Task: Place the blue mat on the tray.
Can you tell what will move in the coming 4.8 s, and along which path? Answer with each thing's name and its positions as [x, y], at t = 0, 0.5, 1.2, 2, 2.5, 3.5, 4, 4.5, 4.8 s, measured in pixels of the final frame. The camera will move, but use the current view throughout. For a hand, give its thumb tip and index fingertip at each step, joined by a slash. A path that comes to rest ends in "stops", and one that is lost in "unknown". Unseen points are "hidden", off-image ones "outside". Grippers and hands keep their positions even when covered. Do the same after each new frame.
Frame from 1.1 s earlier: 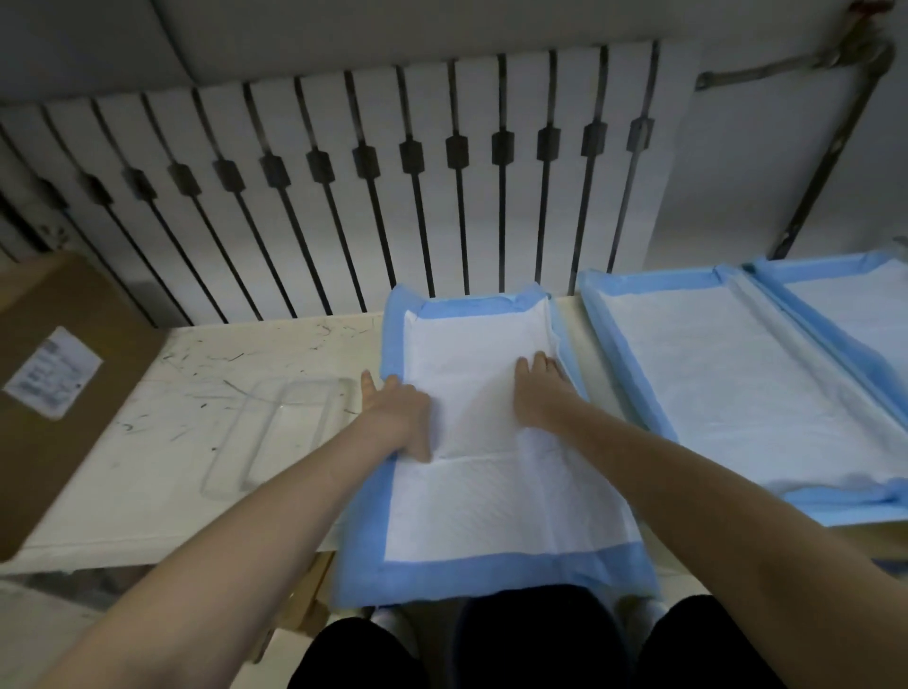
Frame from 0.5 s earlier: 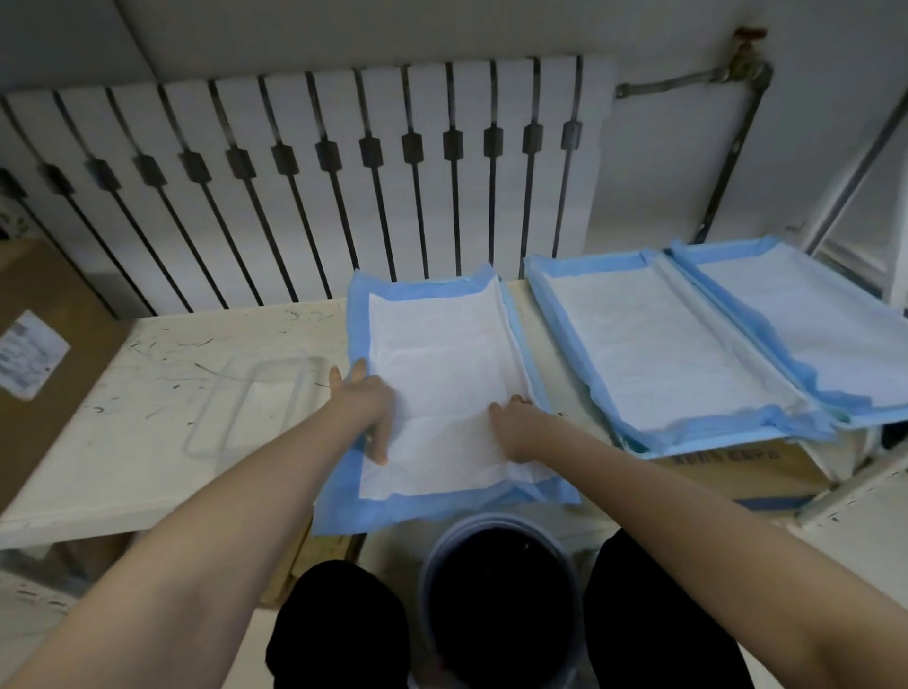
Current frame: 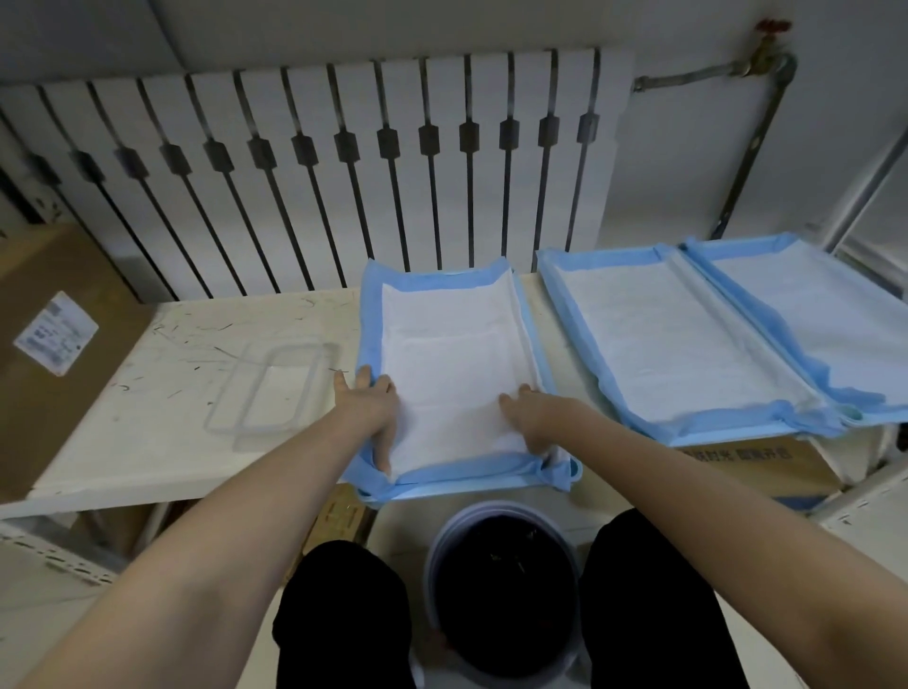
left hand: [389, 474]/[384, 387] [388, 476]/[414, 391] [408, 399]/[408, 389] [400, 379]/[400, 352] [412, 336]/[407, 337] [408, 341]/[408, 329] [423, 417]/[421, 403] [392, 442]/[399, 428] [395, 455]/[388, 466]
right hand: [545, 458]/[506, 390] [503, 461]/[490, 398] [475, 394]/[467, 376] [462, 351]/[458, 327] [457, 335]/[440, 316] [479, 325]/[476, 312] [484, 394]/[473, 367] [542, 437]/[521, 417] [546, 426]/[531, 421]

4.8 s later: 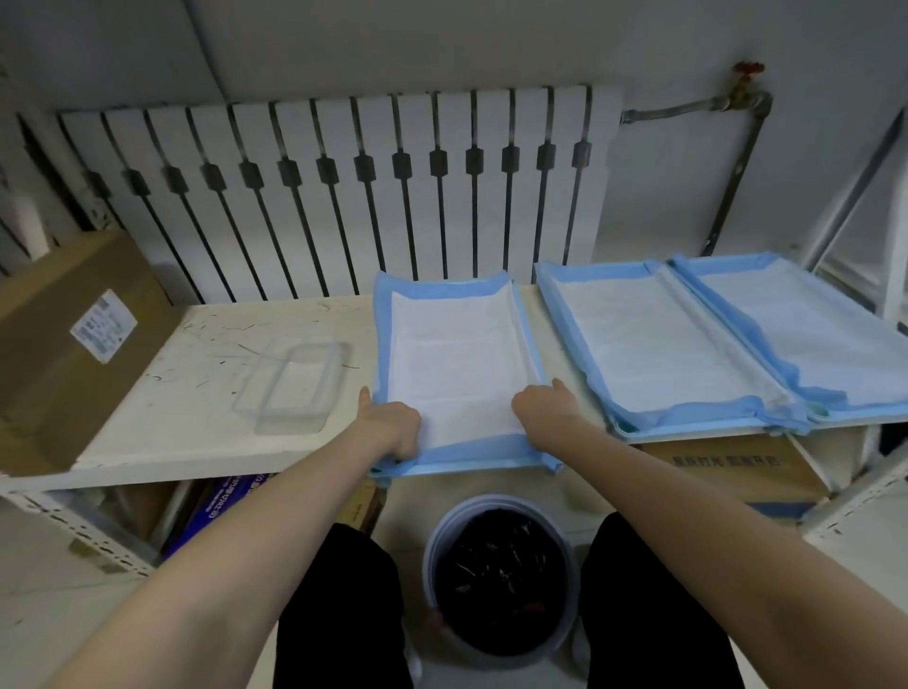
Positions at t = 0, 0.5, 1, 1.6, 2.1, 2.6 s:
blue-edged white mat: [457, 367] [458, 371] [469, 360] [501, 352] [501, 351] [493, 349]
light blue-green tray: [460, 376] [461, 381] [473, 369] [504, 361] [504, 360] [497, 358]
clear plastic container: [294, 384] [294, 384] [294, 384] [294, 384] [294, 381] [240, 375]
left hand: [402, 439]/[396, 446] [406, 418]/[406, 421] [395, 424]/[389, 412] [432, 418]/[423, 403] [306, 413]/[310, 409] [245, 400]/[247, 392]
right hand: [539, 417]/[526, 413] [533, 417]/[525, 421] [538, 405]/[528, 399] [526, 402]/[512, 396] [448, 388]/[426, 386] [421, 385]/[408, 387]

